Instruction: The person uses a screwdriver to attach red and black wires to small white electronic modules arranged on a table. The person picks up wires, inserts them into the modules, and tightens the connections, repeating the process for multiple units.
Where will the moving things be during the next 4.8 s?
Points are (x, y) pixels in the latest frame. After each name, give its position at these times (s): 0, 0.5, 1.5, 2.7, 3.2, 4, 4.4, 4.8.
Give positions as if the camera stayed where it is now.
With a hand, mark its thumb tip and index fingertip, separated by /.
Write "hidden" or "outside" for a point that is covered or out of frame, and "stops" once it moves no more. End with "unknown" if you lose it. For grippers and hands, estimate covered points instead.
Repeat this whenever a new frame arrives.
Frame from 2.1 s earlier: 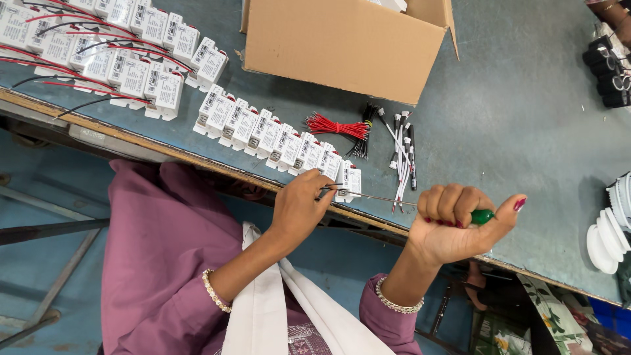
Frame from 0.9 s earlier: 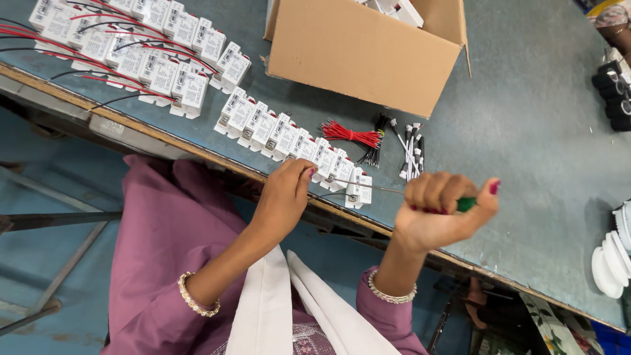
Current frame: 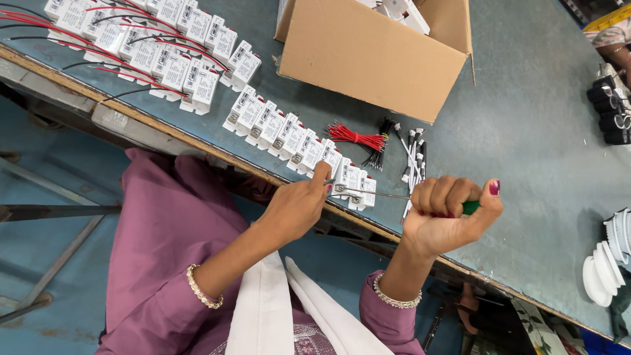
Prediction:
green-handled screwdriver: (409, 198) (408, 198) (411, 194) (415, 162) (446, 188) (376, 236) (373, 235) (367, 235)
banded bundle of black wires: (380, 145) (380, 145) (380, 145) (380, 145) (426, 157) (376, 198) (369, 199) (359, 201)
single black wire: (328, 182) (321, 185) (321, 191) stops
left hand: (327, 187)/(324, 175) (329, 187)/(326, 183) (329, 190)/(326, 185) (268, 170)/(258, 136) (270, 172)/(276, 158) (338, 222)/(348, 217) (336, 226)/(343, 225) (324, 222)/(328, 227)
right hand: (497, 188)/(458, 218) (497, 187)/(459, 217) (511, 180)/(468, 208) (400, 142)/(404, 150) (436, 142)/(440, 157) (377, 196)/(376, 189) (363, 199)/(368, 193) (352, 202)/(360, 198)

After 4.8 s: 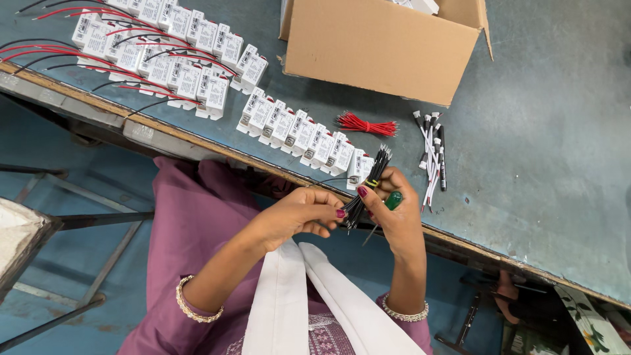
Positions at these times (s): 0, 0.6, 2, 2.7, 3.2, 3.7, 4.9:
green-handled screwdriver: (381, 221) (379, 218) (367, 223) (384, 223) (446, 150) (376, 247) (375, 203)
banded bundle of black wires: (369, 187) (368, 188) (353, 191) (382, 188) (427, 155) (407, 138) (407, 138)
small bunch of loose black wires: hidden hidden hidden (359, 202) (334, 194) (335, 229) (309, 162)
left hand: (337, 211)/(341, 215) (336, 207)/(343, 218) (335, 212)/(332, 205) (342, 215)/(339, 215) (315, 215)/(298, 231) (329, 227)/(309, 245) (312, 169)/(305, 164)
right hand: (363, 189)/(371, 185) (363, 193)/(370, 185) (350, 192)/(354, 190) (386, 181)/(388, 181) (430, 136)/(441, 142) (338, 233)/(337, 225) (347, 177)/(339, 163)

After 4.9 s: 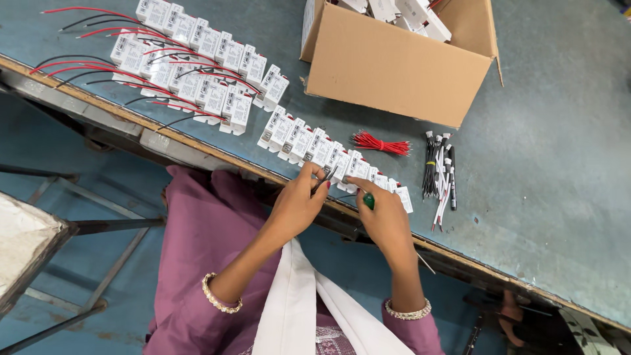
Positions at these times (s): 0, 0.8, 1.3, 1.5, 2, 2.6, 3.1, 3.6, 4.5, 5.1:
green-handled screwdriver: (386, 221) (433, 201) (422, 192) (419, 190) (407, 188) (407, 188) (404, 195) (368, 189) (376, 196) (377, 194)
small bunch of loose black wires: (323, 178) (325, 177) (324, 177) (324, 179) (325, 186) (329, 179) (310, 180) (294, 174) (295, 177) (298, 178)
white electronic module: (355, 172) (355, 187) stops
white electronic module: (335, 163) (335, 163) (335, 163) (335, 163) (335, 163) (335, 163) (335, 163) (317, 171) (317, 185) (317, 185)
left hand: (326, 185)/(320, 180) (335, 188)/(332, 184) (329, 182)/(325, 174) (333, 185)/(326, 181) (333, 189)/(327, 190) (334, 188)/(331, 188) (319, 179)/(324, 183) (297, 174)/(293, 166) (308, 185)/(308, 182) (310, 185)/(308, 183)
right hand: (360, 194)/(352, 181) (498, 176)/(484, 165) (478, 162)/(464, 152) (470, 158)/(457, 152) (449, 150)/(434, 149) (449, 149)/(435, 151) (458, 162)/(444, 157) (418, 165)/(406, 159) (427, 168)/(412, 164) (425, 164)/(411, 161)

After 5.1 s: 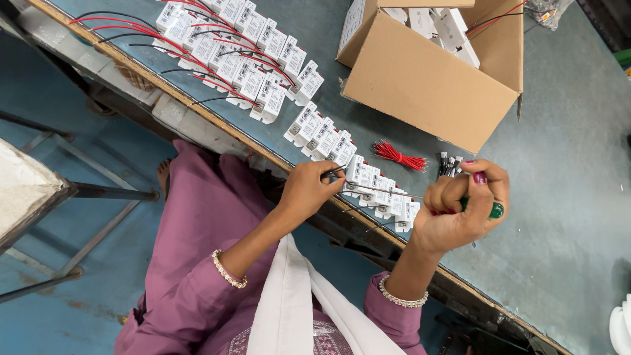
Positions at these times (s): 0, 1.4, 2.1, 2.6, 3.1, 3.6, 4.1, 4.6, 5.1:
green-handled screwdriver: (426, 198) (408, 181) (403, 177) (398, 176) (403, 161) (371, 152) (378, 156) (377, 155) (377, 149)
small bunch of loose black wires: (330, 173) (319, 161) (319, 163) (321, 165) (301, 152) (299, 148) (306, 153) (306, 155) (312, 154)
white electronic module: (340, 151) (350, 167) stops
white electronic module: (322, 138) (322, 138) (322, 138) (322, 138) (322, 138) (330, 152) (336, 153) stops
left hand: (343, 181)/(339, 179) (328, 170)/(325, 166) (326, 174)/(324, 172) (328, 176)/(326, 173) (306, 149)/(315, 150) (308, 148)/(303, 139) (313, 161)/(311, 158) (314, 161)/(312, 158) (319, 158)/(314, 157)
right hand: (480, 176)/(467, 172) (461, 148)/(446, 144) (454, 142)/(438, 138) (442, 140)/(425, 138) (459, 127)/(443, 120) (415, 112)/(398, 110) (428, 116)/(413, 112) (428, 116)/(412, 111) (424, 107)/(408, 108)

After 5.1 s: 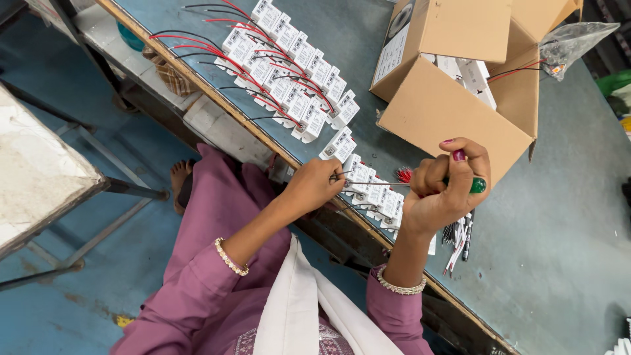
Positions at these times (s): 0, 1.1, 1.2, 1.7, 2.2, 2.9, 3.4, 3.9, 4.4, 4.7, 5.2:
green-handled screwdriver: (414, 183) (398, 172) (397, 171) (395, 169) (394, 169) (390, 169) (478, 192) (462, 211) (423, 269) (413, 272) (391, 270)
bundle of red wires: (405, 176) (405, 176) (405, 176) (405, 176) (405, 176) (405, 176) (405, 176) (425, 183) (381, 251) (376, 258) (362, 261)
small bunch of loose black wires: (337, 177) (310, 164) (311, 163) (312, 168) (313, 168) (315, 167) hidden hidden hidden hidden hidden
white electronic module: (339, 146) (334, 162) (337, 155) stops
left hand: (343, 181)/(338, 180) (320, 170)/(317, 168) (319, 172)/(315, 170) (319, 174)/(315, 171) (319, 173)/(315, 171) (322, 172)/(316, 171) (336, 158)/(341, 141) (394, 190)/(400, 176) (405, 241)/(404, 233) (399, 243)/(400, 239) (386, 236)/(386, 230)
right hand: (462, 153)/(448, 152) (449, 139)/(433, 136) (447, 138)/(431, 135) (441, 135)/(426, 132) (441, 135)/(427, 133) (429, 135)/(414, 132) (464, 182)/(461, 173) (438, 203)/(441, 195) (402, 258)/(402, 243) (396, 257)/(390, 249) (377, 257)/(372, 252)

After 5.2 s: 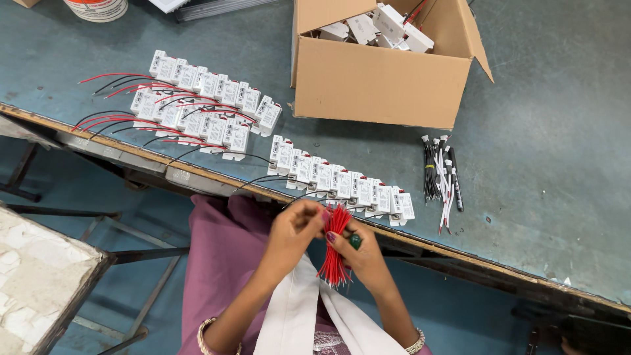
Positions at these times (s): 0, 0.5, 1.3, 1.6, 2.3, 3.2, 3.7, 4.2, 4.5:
green-handled screwdriver: (355, 243) (376, 245) (392, 241) (390, 241) (387, 239) stops
bundle of red wires: (336, 244) (357, 245) (372, 241) (369, 240) (366, 238) (361, 242) stops
left hand: (322, 213)/(324, 207) (324, 188)/(313, 161) (370, 215)/(374, 206) (362, 217)/(368, 205) (352, 214)/(355, 214) (358, 216)/(360, 211) (355, 217)/(359, 214) (353, 217)/(356, 218) (348, 216)/(350, 213)
right hand: (334, 236)/(332, 232) (355, 236)/(356, 239) (372, 231)/(369, 226) (369, 231)/(363, 222) (367, 228)/(363, 221) (363, 230)/(357, 222) stops

